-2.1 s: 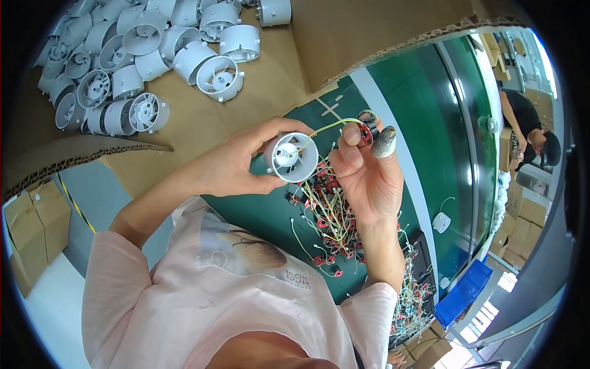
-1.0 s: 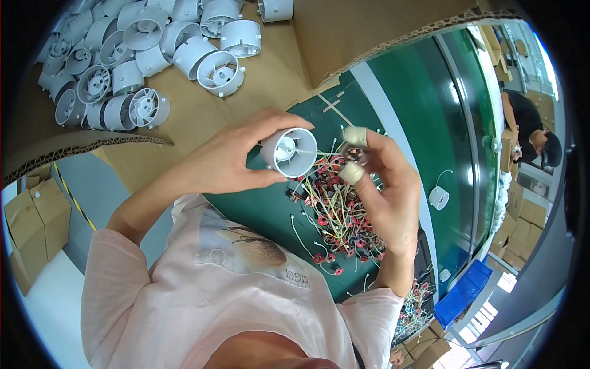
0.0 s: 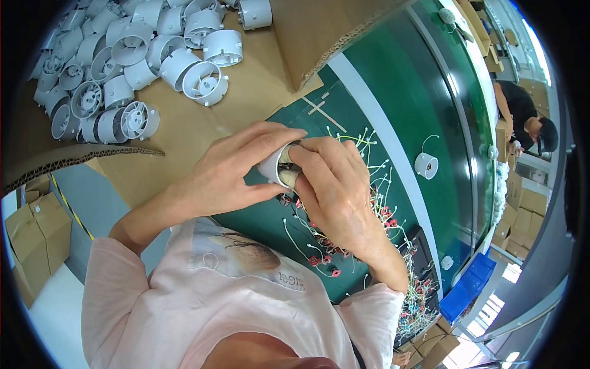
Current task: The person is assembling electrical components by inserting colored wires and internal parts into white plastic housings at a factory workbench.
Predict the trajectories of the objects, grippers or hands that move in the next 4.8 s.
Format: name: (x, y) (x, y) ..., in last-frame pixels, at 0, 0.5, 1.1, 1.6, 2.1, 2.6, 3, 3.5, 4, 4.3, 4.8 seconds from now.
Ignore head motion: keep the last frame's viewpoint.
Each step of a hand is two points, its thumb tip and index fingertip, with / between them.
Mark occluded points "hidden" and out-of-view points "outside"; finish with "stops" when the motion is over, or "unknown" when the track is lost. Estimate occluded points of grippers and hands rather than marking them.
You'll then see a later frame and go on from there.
white plastic fan housing: (281, 165) (290, 156) (390, 73) (373, 51) (373, 51) hidden hidden hidden hidden hidden hidden
white plastic fan housing: (205, 83) (205, 83) (214, 79) (267, 138) (274, 140) (284, 151) (286, 152) (288, 151) (285, 147) (288, 147) (295, 147)
white plastic fan housing: (179, 68) (179, 68) (186, 59) (215, 83) stops
red motor stator with wires: hidden hidden (292, 177) (342, 179) (408, 182) (431, 201) (392, 151) (384, 157) (363, 184) (358, 168) (367, 135)
left hand: (280, 185)/(302, 132) (288, 178)/(303, 129) (220, 112)/(231, 75) (261, 161)/(266, 146) (261, 148)/(286, 115) (280, 183)/(300, 125) (273, 181)/(303, 130) (274, 180)/(310, 131) (271, 176)/(305, 124) (273, 181)/(303, 122) (281, 170)/(308, 119)
right hand: (303, 175)/(296, 154) (301, 169)/(302, 146) (401, 81)/(401, 71) (304, 189)/(302, 180) (408, 200)/(411, 172) (434, 210)/(444, 174) (397, 164)/(395, 127) (387, 174)/(386, 142) (371, 199)/(360, 167) (372, 184)/(353, 155) (364, 143)/(365, 120)

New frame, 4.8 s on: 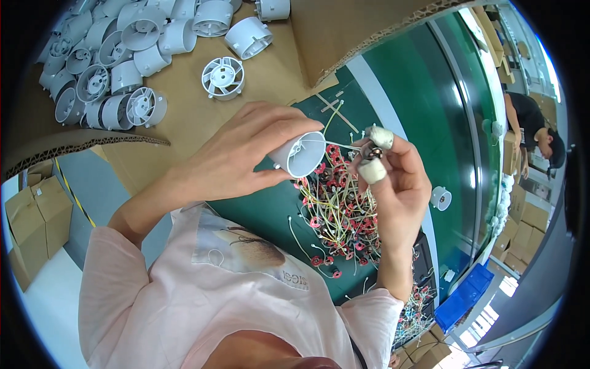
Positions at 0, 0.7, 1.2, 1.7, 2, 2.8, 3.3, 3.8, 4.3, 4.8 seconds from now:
white plastic fan housing: (298, 152) (301, 156) (297, 149) (312, 130) (401, 76) (377, 36) (377, 36) hidden hidden hidden
white plastic fan housing: (223, 78) (223, 78) (223, 78) (223, 78) (231, 72) (262, 118) (284, 127) (273, 121) (276, 126) (282, 126)
red motor stator with wires: (372, 153) (315, 163) (302, 149) (322, 129) hidden hidden hidden hidden hidden hidden
red motor stator with wires: hidden hidden hidden hidden hidden (367, 147) (404, 169) (348, 187) (332, 165) (328, 146)
left hand: (282, 172)/(314, 126) (288, 177)/(319, 128) (289, 166)/(311, 120) (299, 155)/(315, 103) (232, 94)/(243, 57) (255, 141)/(271, 91) (278, 164)/(293, 96) (279, 147)/(284, 96) (277, 150)/(292, 102) (274, 153)/(297, 103)
right hand: (368, 159)/(373, 134) (331, 168)/(328, 148) (325, 155)/(320, 130) (337, 133)/(336, 112) (422, 81)/(424, 70) (370, 157)/(376, 127) (403, 179)/(408, 148) (344, 196)/(344, 169) (341, 174)/(332, 148) (336, 157)/(325, 131)

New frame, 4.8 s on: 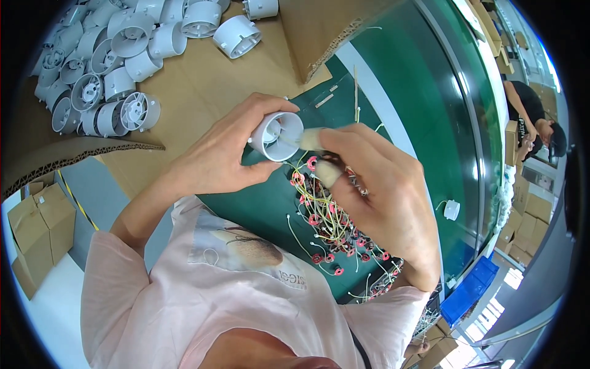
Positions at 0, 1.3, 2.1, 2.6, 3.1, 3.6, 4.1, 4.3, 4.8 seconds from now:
white plastic fan housing: (277, 136) (283, 136) (290, 120) (293, 114) (294, 117) (345, 111) (431, 118) stops
white plastic fan housing: (237, 37) (237, 37) (237, 37) (237, 37) (237, 37) (237, 37) (231, 31) (250, 71) (272, 103)
red motor stator with wires: (324, 157) (293, 135) (295, 122) (299, 115) (302, 117) (390, 115) (435, 119) stops
red motor stator with wires: (325, 140) (325, 140) (325, 140) (325, 140) (325, 140) (325, 140) (325, 140) (321, 132) (410, 131)
left hand: (271, 163)/(293, 111) (284, 160)/(293, 109) (289, 141)/(298, 94) (294, 135)/(301, 85) (288, 137)/(297, 91) (295, 135)/(320, 90) (229, 59)/(245, 24) (249, 96)/(255, 52) (271, 127)/(286, 93)
right hand: (333, 167)/(322, 142) (303, 145)/(298, 124) (303, 133)/(299, 110) (300, 131)/(301, 107) (305, 128)/(305, 107) (360, 129)/(362, 107) (343, 143)/(330, 127) (327, 141)/(316, 127) (408, 146)/(404, 120)

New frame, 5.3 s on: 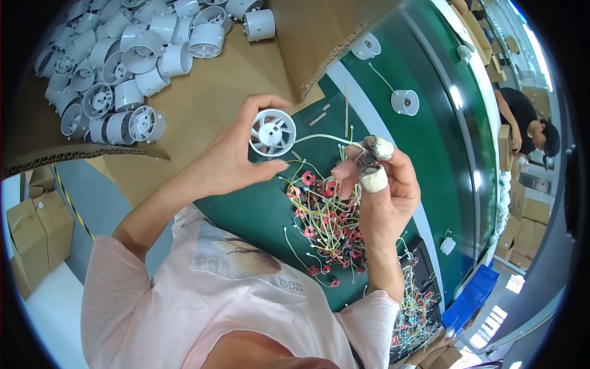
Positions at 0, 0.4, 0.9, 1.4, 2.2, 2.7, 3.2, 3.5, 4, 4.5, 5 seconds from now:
white plastic fan housing: (272, 133) (278, 137) (285, 139) (289, 153) (287, 147) (288, 143) (402, 96) (406, 91) stops
white plastic fan housing: (259, 25) (259, 25) (259, 25) (259, 25) (259, 25) (259, 25) (251, 18) (295, 108) (274, 135) (296, 150) (305, 155)
red motor stator with wires: (368, 161) (361, 142) (348, 152) (307, 156) (290, 150) (290, 144) (373, 106) (410, 91) (410, 91) (410, 91) hidden
red motor stator with wires: hidden hidden hidden hidden hidden hidden (304, 172) (311, 177) (360, 167) (392, 161) (363, 148)
left hand: (281, 164)/(280, 110) (282, 163)/(285, 110) (288, 165)/(290, 108) (290, 176)/(297, 123) (287, 169)/(299, 120) (291, 167)/(302, 117) (266, 22)/outside (281, 118)/(292, 84) (276, 161)/(276, 108) (291, 181)/(304, 126) (297, 185)/(316, 128)
right hand: (372, 174)/(369, 141) (366, 151)/(362, 121) (339, 162)/(347, 133) (306, 174)/(311, 146) (309, 155)/(303, 135) (305, 148)/(302, 129) (403, 101)/(406, 86) (319, 182)/(315, 170) (356, 175)/(359, 153) (409, 175)/(392, 146) (380, 155)/(357, 138)

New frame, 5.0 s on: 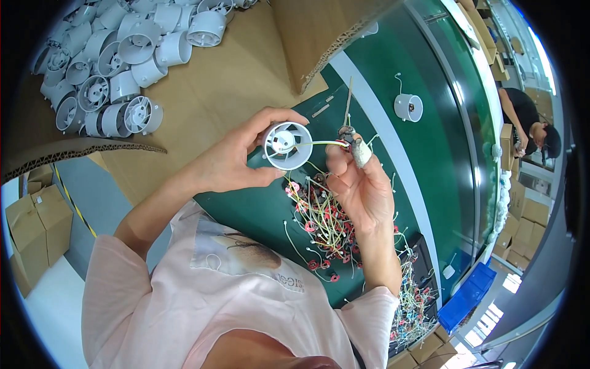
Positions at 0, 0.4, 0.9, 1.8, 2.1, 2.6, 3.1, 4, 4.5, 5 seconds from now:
white plastic fan housing: (287, 145) (289, 141) (276, 138) (278, 144) (270, 143) (289, 131) (390, 88) stops
white plastic fan housing: hidden hidden hidden hidden hidden hidden hidden (267, 121) (272, 144) (268, 151)
white plastic fan housing: (206, 29) (206, 29) (206, 29) (206, 29) (206, 29) (206, 29) (211, 60) (220, 105) stops
red motor stator with wires: (348, 138) (350, 133) (346, 149) (290, 151) (276, 146) (300, 131) (394, 88) (394, 88) (394, 88) hidden
red motor stator with wires: hidden hidden hidden hidden hidden hidden hidden (325, 142) (338, 145) (416, 165)
left hand: (280, 177)/(301, 120) (283, 170)/(304, 115) (273, 162)/(292, 112) (274, 169)/(295, 125) (272, 165)/(288, 118) (268, 145)/(273, 95) (220, 47)/(221, 21) (253, 144)/(278, 100) (274, 174)/(289, 123) (271, 183)/(282, 128)
right hand: (367, 146)/(344, 130) (360, 141)/(346, 128) (333, 157)/(348, 139) (291, 161)/(293, 141) (294, 153)/(290, 133) (309, 138)/(308, 119) (316, 169)/(309, 154) (325, 154)/(320, 127) (343, 155)/(337, 133) (408, 185)/(413, 145)

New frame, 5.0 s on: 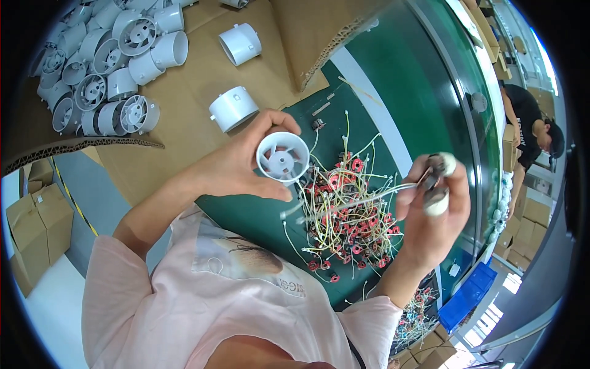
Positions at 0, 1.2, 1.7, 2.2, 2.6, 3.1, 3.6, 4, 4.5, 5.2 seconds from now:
white plastic fan housing: (282, 157) (282, 154) (286, 157) (307, 165) (318, 166) (320, 150) (429, 128) (423, 103) stops
white plastic fan housing: (233, 109) (233, 109) (233, 109) (233, 109) (233, 109) (233, 109) (241, 104) (242, 114) (268, 131) (278, 128)
red motor stator with wires: (433, 179) (391, 155) (373, 171) (321, 170) (319, 167) (321, 149) hidden hidden hidden hidden
red motor stator with wires: (317, 124) (317, 124) (317, 124) (317, 124) (317, 124) (317, 124) (317, 124) (321, 125) (354, 167) (339, 151)
left hand: (286, 190)/(297, 133) (281, 188)/(303, 132) (282, 189)/(308, 133) (299, 187)/(324, 134) (307, 188)/(331, 136) (318, 168)/(334, 127) (231, 141)/(260, 110) (246, 148)/(253, 89) (278, 165)/(277, 97) (287, 162)/(279, 96)
right hand: (425, 199)/(430, 159) (394, 170)/(397, 134) (365, 178)/(376, 152) (328, 178)/(330, 155) (338, 174)/(337, 156) (327, 158)/(332, 140) (435, 133)/(436, 125) (321, 124)/(319, 114) (351, 180)/(377, 158) (334, 157)/(353, 147)

